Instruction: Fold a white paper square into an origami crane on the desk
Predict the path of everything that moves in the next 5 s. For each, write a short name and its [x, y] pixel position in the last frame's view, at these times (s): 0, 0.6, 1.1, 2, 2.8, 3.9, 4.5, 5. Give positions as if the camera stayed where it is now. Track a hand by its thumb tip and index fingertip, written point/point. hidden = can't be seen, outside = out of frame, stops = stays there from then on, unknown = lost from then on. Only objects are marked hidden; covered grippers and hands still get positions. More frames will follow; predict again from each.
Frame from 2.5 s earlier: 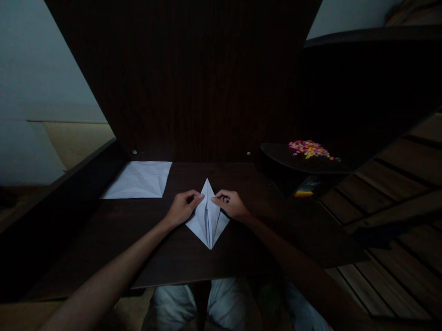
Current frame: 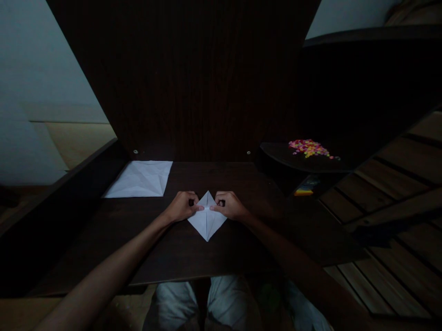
folded white origami paper: [207, 216] [207, 212] [208, 214] [207, 214] [208, 209] [207, 206] stops
left hand: [202, 207]/[196, 209] [203, 208]/[201, 201] [204, 215]/[207, 205] [205, 228]/[208, 200] [205, 220]/[209, 209] [206, 224]/[207, 204] stops
right hand: [211, 208]/[219, 209] [211, 208]/[217, 200] [212, 211]/[208, 204] [210, 237]/[206, 196] [210, 233]/[206, 199] [208, 226]/[206, 198] stops

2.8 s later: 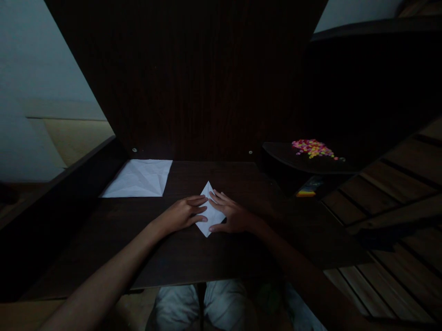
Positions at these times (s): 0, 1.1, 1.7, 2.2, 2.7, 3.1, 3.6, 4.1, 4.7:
folded white origami paper: [209, 211] [207, 207] [207, 206] [207, 206] [207, 205] [206, 204] [207, 201] stops
right hand: [211, 235]/[207, 199] [208, 228]/[207, 199] [208, 231]/[207, 199] [209, 229]/[208, 199] [211, 226]/[206, 213] [209, 222]/[205, 218] [211, 220]/[207, 220] [207, 224]/[211, 220] [210, 222]/[211, 222]

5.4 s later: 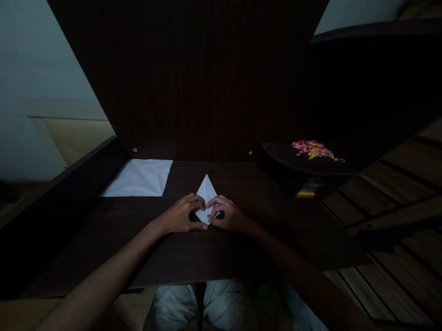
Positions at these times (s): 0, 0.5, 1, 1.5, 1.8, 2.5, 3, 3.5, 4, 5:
left hand: [207, 226]/[206, 214] [205, 220]/[206, 215] [206, 223]/[204, 224] [207, 221]/[205, 223] [208, 222]/[205, 222] [195, 220]/[203, 224] [195, 220]/[203, 225] [195, 220]/[203, 224] [198, 220]/[203, 224] [204, 209]/[206, 204]
right hand: [210, 221]/[211, 222] [210, 221]/[211, 222] [209, 220]/[212, 222] [209, 221]/[212, 222] [209, 223]/[212, 221] [209, 225]/[212, 220] [208, 224]/[212, 221] [208, 221]/[212, 222] [209, 225]/[211, 222] [217, 203]/[216, 201]

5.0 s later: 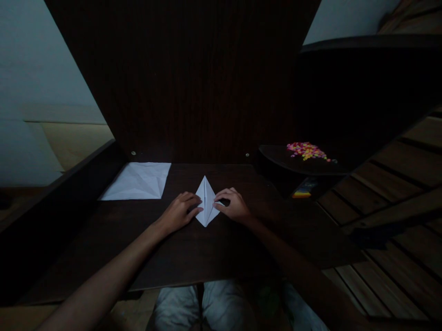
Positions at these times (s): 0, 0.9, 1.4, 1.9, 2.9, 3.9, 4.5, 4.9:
folded white origami paper: [206, 202] [206, 203] [209, 211] [203, 200] [207, 210] stops
left hand: [203, 210]/[204, 205] [204, 214]/[207, 196] [206, 206]/[210, 208] [200, 196]/[199, 200] [198, 207]/[201, 203] [195, 225]/[200, 212] [194, 228]/[200, 211] [199, 219]/[202, 206]
right hand: [215, 205]/[214, 203] [213, 205]/[211, 199] [212, 203]/[210, 196] [220, 194]/[218, 186] [217, 208]/[214, 204] [220, 220]/[211, 208] [219, 212]/[213, 210] [216, 204]/[212, 205]

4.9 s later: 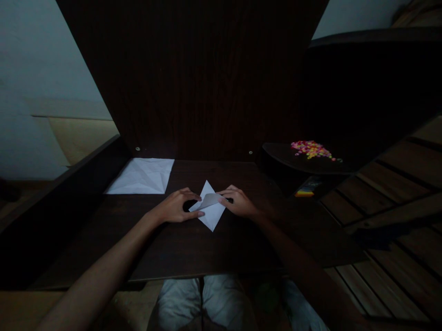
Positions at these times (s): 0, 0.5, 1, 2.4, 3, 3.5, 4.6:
folded white origami paper: [209, 206] [211, 204] [213, 204] [210, 207] [209, 207] [220, 204] [215, 203]
left hand: [201, 215]/[205, 202] [203, 199]/[201, 199] [202, 203]/[203, 187] [198, 204]/[205, 189] [199, 203]/[204, 190] [204, 205]/[210, 192] [204, 212]/[204, 209]
right hand: [219, 200]/[215, 202] [218, 199]/[220, 202] [219, 196]/[221, 198] [222, 205]/[224, 203] [218, 202]/[222, 203] [220, 202]/[225, 198] [214, 204]/[220, 195]

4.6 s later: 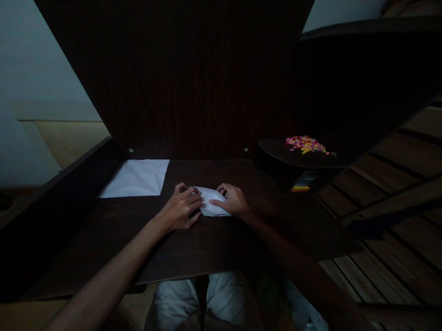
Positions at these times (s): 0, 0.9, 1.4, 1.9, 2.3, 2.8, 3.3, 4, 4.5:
folded white origami paper: [211, 202] [204, 201] [199, 197] stops
left hand: [201, 212]/[201, 209] [206, 217]/[211, 203] [205, 209]/[206, 200] [202, 204]/[203, 196] [202, 205]/[203, 199] [201, 207]/[205, 205] [201, 204]/[202, 203] [196, 201]/[200, 201] [187, 204]/[201, 198]
right hand: [211, 203]/[217, 194] [213, 196]/[214, 197] [211, 202]/[210, 202] [210, 208]/[210, 206] [212, 207]/[210, 206] [211, 206]/[211, 206] [211, 205]/[211, 205] [214, 204]/[208, 204] [212, 207]/[204, 203]

